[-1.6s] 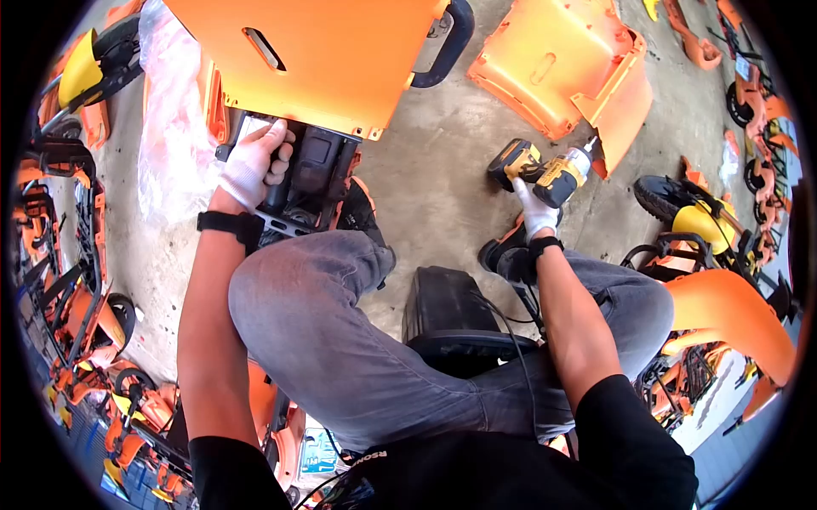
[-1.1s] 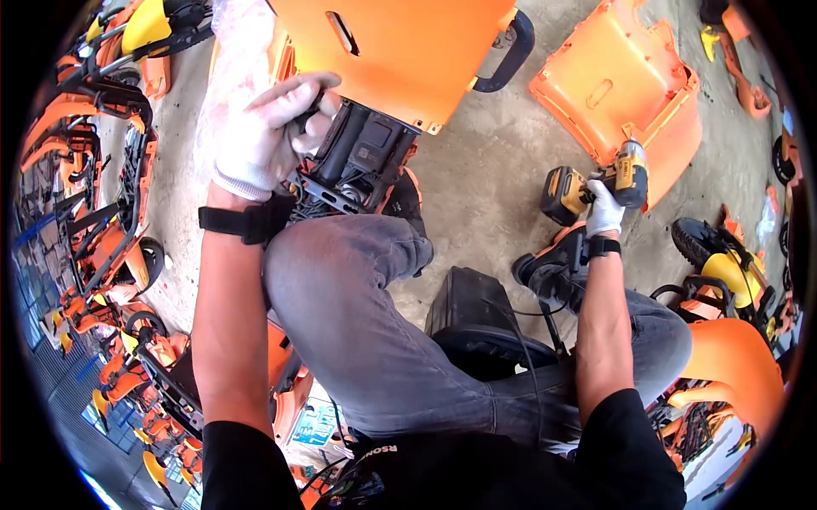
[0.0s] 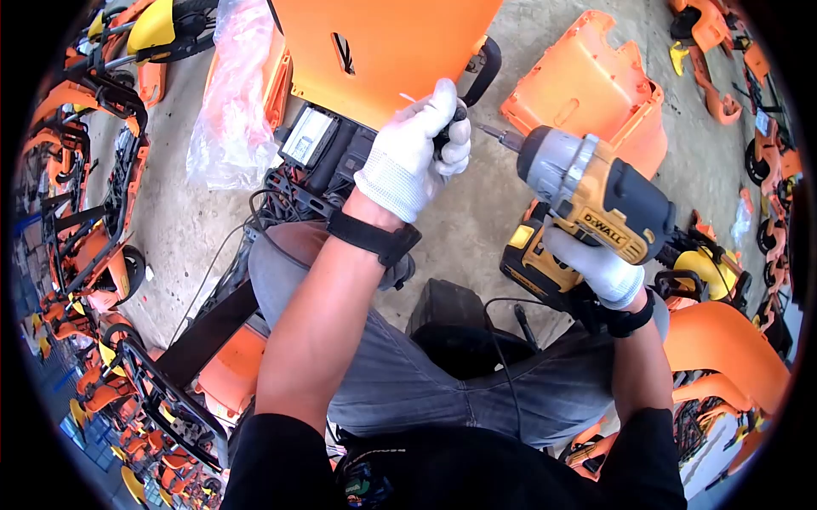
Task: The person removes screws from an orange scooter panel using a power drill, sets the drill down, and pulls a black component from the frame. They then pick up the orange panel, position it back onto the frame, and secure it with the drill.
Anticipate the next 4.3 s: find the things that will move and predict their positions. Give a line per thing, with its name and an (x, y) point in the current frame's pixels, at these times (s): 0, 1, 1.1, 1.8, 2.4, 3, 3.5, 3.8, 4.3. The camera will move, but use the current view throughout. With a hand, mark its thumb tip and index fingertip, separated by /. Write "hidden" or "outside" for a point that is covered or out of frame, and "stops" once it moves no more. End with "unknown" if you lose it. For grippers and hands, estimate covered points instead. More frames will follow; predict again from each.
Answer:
yellow and black DeWalt cordless drill: (585, 210) (561, 214) (561, 213) (526, 231) (514, 207) (474, 187) (449, 170) (455, 164) (463, 159)
left hand: (444, 76)/(463, 105) (437, 108)/(434, 142) (436, 108)/(434, 144) (452, 145)/(433, 176) (426, 145)/(432, 161) (391, 145)/(404, 147) (393, 135)/(404, 135) (394, 135)/(404, 134) (400, 139)/(405, 138)
right hand: (554, 236)/(556, 205) (547, 246)/(539, 215) (547, 244)/(542, 209) (527, 246)/(527, 201) (511, 234)/(507, 197) (482, 210)/(479, 164) (461, 189)/(455, 152) (464, 186)/(460, 144) (473, 184)/(464, 140)

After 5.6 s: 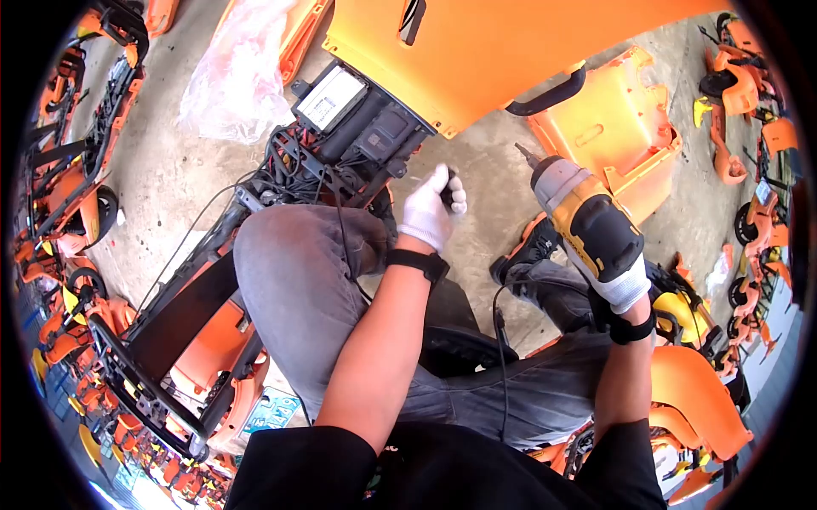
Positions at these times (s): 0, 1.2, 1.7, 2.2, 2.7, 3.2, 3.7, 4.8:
yellow and black DeWalt cordless drill: (585, 217) (603, 225) (611, 225) (611, 227) (609, 227) (609, 226) (619, 221) (612, 218)
handful of small black screws: (448, 191) (479, 177) (491, 191) (490, 197) (483, 212) (492, 210) (487, 179) (481, 184)
left hand: (441, 161)/(450, 169) (471, 150)/(503, 140) (483, 154)/(506, 165) (481, 155)/(497, 187) (482, 188)/(514, 176) (486, 215)/(512, 183) (490, 179)/(504, 152) (492, 165)/(503, 156)
right hand: (573, 245)/(575, 213) (591, 252)/(597, 219) (597, 254)/(604, 217) (597, 256)/(605, 216) (597, 255)/(603, 221) (597, 254)/(605, 221) (605, 247)/(613, 217) (602, 246)/(607, 216)

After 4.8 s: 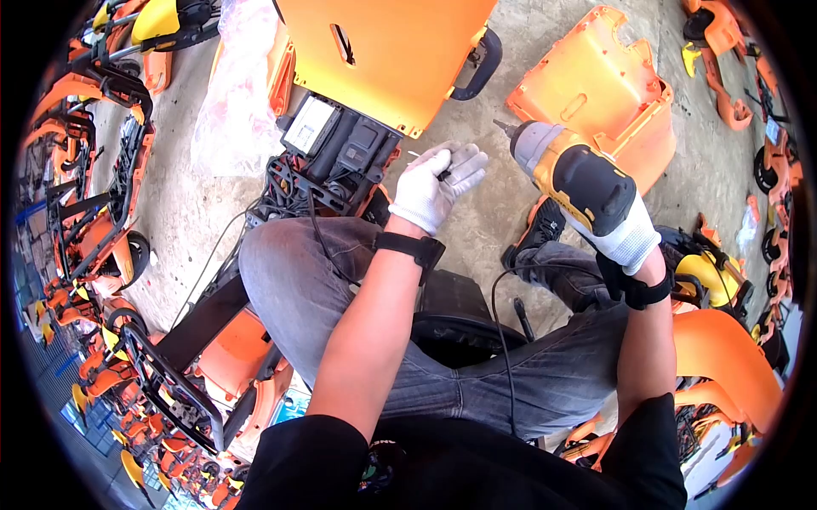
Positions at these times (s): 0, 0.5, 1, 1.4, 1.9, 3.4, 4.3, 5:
yellow and black DeWalt cordless drill: (573, 175) (575, 175) (576, 178) (576, 179) (574, 183) (492, 159) (465, 157) (454, 138)
small black screw: hidden hidden hidden (461, 143) (467, 140) (415, 134) hidden hidden
left hand: (448, 152)/(460, 142) (459, 117)/(463, 114) (453, 156)/(456, 143) (455, 148)/(467, 136) (466, 140)/(472, 125) (400, 133)/(414, 119) (397, 132)/(410, 125) (402, 133)/(417, 124)
right hand: (569, 205)/(568, 173) (572, 206)/(570, 164) (573, 206)/(573, 167) (572, 210)/(570, 168) (569, 214)/(565, 178) (485, 194)/(480, 166) (468, 189)/(461, 153) (456, 162)/(450, 148)

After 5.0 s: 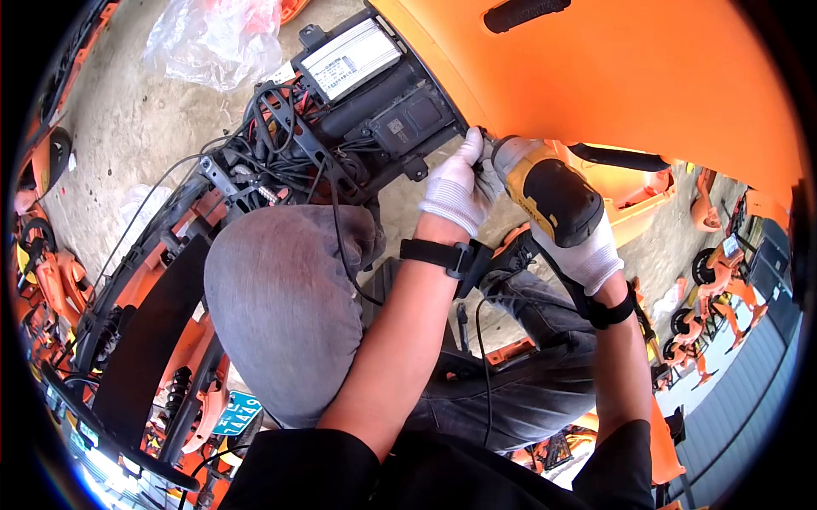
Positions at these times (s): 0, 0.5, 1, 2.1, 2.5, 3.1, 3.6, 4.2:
yellow and black DeWalt cordless drill: (548, 190) (548, 182) (548, 176) (552, 174) (552, 172) (553, 170) (546, 171) (611, 222)
left hand: (467, 129)/(487, 127) (473, 128)/(488, 129) (470, 139)/(489, 140) (473, 139)/(495, 136) (472, 140)/(492, 136) (474, 139)/(491, 137) (474, 139)/(490, 139) (502, 185)/(512, 175)
right hand: (538, 216)/(537, 196) (547, 210)/(550, 186) (546, 208)/(549, 183) (543, 212)/(541, 183) unknown

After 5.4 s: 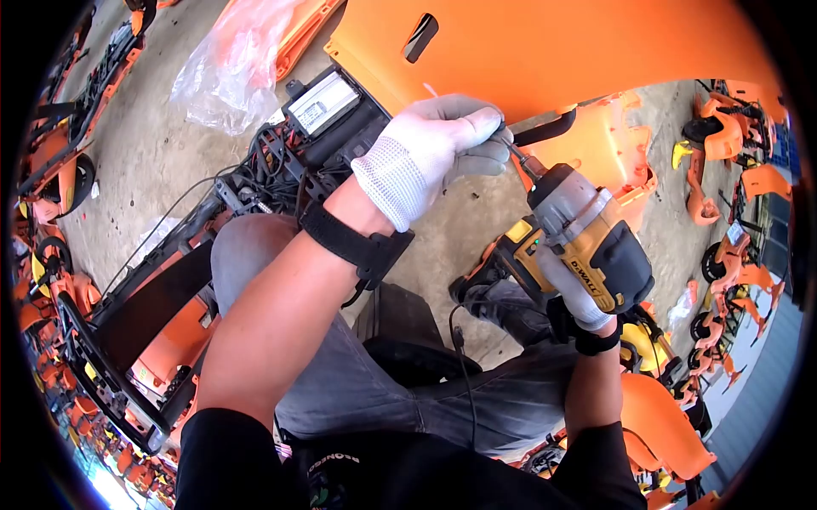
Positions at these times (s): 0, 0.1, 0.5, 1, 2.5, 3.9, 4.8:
yellow and black DeWalt cordless drill: (574, 240) (575, 236) (567, 229) (553, 190) (350, 82) (340, 73) (351, 72)
small black screw: (500, 138) (502, 132) (491, 118) (467, 89) hidden (348, 46) (345, 47)
left hand: (496, 109)/(504, 118) (492, 106)/(499, 120) (480, 97)/(491, 113) (448, 74)/(458, 73) (331, 52)/(340, 54) (335, 44)/(329, 51) (339, 46)/(338, 48)
right hand: (548, 259)/(558, 233) (547, 254)/(557, 229) (535, 245)/(545, 220) (521, 207)/(527, 173) (308, 63)/(339, 74) (292, 62)/(341, 67) (303, 63)/(345, 61)

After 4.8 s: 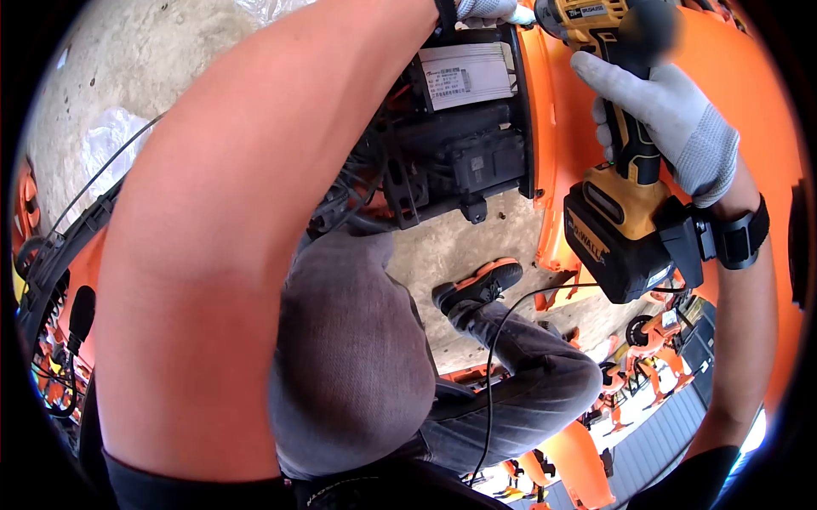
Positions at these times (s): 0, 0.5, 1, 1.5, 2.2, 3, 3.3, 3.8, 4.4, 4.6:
left hand: (525, 22)/(512, 17) (528, 18)/(517, 26) (519, 19)/(516, 23) (503, 17)/(505, 25) (529, 17)/(512, 26) (511, 14)/(500, 15) (514, 16)/(507, 17) (523, 14)/(501, 15) (526, 10)/(530, 17) (523, 2)/(527, 5)
right hand: (581, 68)/(598, 98) (596, 74)/(601, 108) (570, 68)/(604, 117) (569, 76)/(595, 115) (585, 80)/(600, 106) (588, 81)/(600, 112) (590, 75)/(601, 107) (592, 76)/(601, 103) (594, 74)/(605, 102) (595, 81)/(601, 108)

